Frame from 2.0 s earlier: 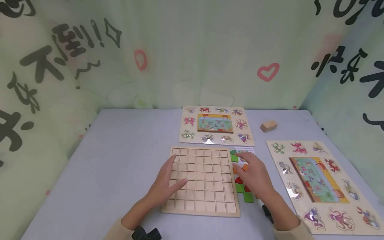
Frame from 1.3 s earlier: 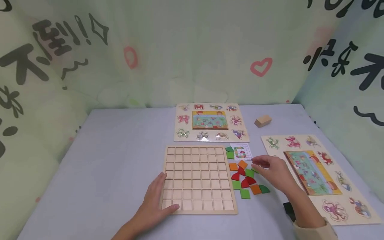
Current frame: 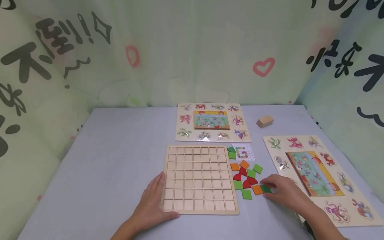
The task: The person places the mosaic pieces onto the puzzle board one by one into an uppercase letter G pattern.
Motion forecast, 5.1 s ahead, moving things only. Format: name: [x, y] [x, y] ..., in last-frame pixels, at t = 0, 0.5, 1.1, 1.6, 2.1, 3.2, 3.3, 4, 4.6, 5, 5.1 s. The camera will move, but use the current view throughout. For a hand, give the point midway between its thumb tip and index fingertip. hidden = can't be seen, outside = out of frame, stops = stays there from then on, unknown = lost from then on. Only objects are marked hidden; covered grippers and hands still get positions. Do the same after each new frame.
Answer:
dark green quarter-circle tile: [266, 189] [267, 189] [251, 175] [219, 163] [211, 159] [208, 157] stops
right hand: [264, 189] [265, 190] [248, 175] [220, 164] [214, 161] [210, 158] [210, 158] [207, 157] [228, 154] [240, 159] [241, 161]

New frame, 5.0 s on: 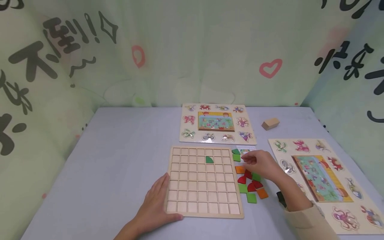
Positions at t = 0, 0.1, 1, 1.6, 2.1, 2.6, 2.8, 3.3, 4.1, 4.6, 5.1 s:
orange square tile: [240, 170] [240, 170] [240, 170] [241, 169] [234, 163] [215, 159] [209, 159] [202, 158] stops
right hand: [245, 161] [246, 163] [243, 168] [243, 169] [238, 163] [219, 159] [213, 158] [206, 158] [206, 159] [205, 160] [219, 153]

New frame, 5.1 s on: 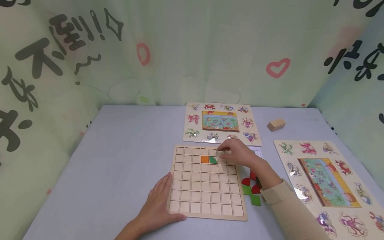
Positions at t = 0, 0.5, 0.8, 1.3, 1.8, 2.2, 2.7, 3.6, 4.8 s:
light green square tile: [241, 158] [241, 158] [241, 158] [241, 158] [241, 159] [241, 159] [243, 158] [207, 155] [196, 158]
right hand: [223, 153] [242, 148] [248, 153] [246, 157] [246, 158] [245, 159] [246, 158] [212, 156] [202, 161]

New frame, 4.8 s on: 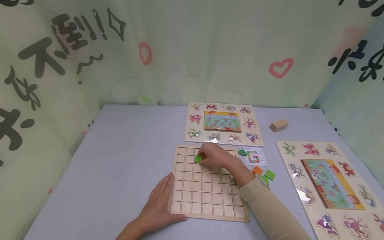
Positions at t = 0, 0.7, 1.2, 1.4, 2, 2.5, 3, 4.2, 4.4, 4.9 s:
right hand: [204, 161] [202, 160] [219, 153] [229, 152] [245, 150] [246, 152] [248, 156] [247, 155] [248, 155] [244, 152]

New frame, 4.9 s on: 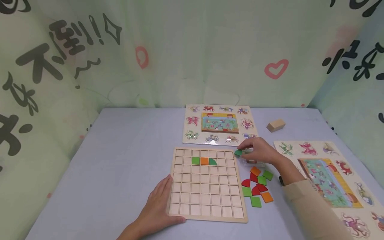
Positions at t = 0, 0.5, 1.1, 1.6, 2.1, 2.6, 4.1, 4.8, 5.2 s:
dark green quarter-circle tile: [238, 153] [210, 156] [189, 160] stops
right hand: [242, 152] [215, 156] [194, 160] [192, 161] [192, 161] [200, 159] [269, 171] [270, 175] [270, 176]

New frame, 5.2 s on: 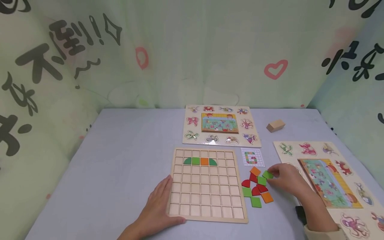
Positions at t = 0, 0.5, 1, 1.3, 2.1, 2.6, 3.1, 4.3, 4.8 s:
light green square tile: [268, 175] [249, 164] [211, 162] [196, 161] [190, 168] [189, 168] stops
right hand: [270, 176] [251, 165] [216, 163] [201, 161] [195, 169] [194, 170] [191, 169] [226, 163] [251, 164]

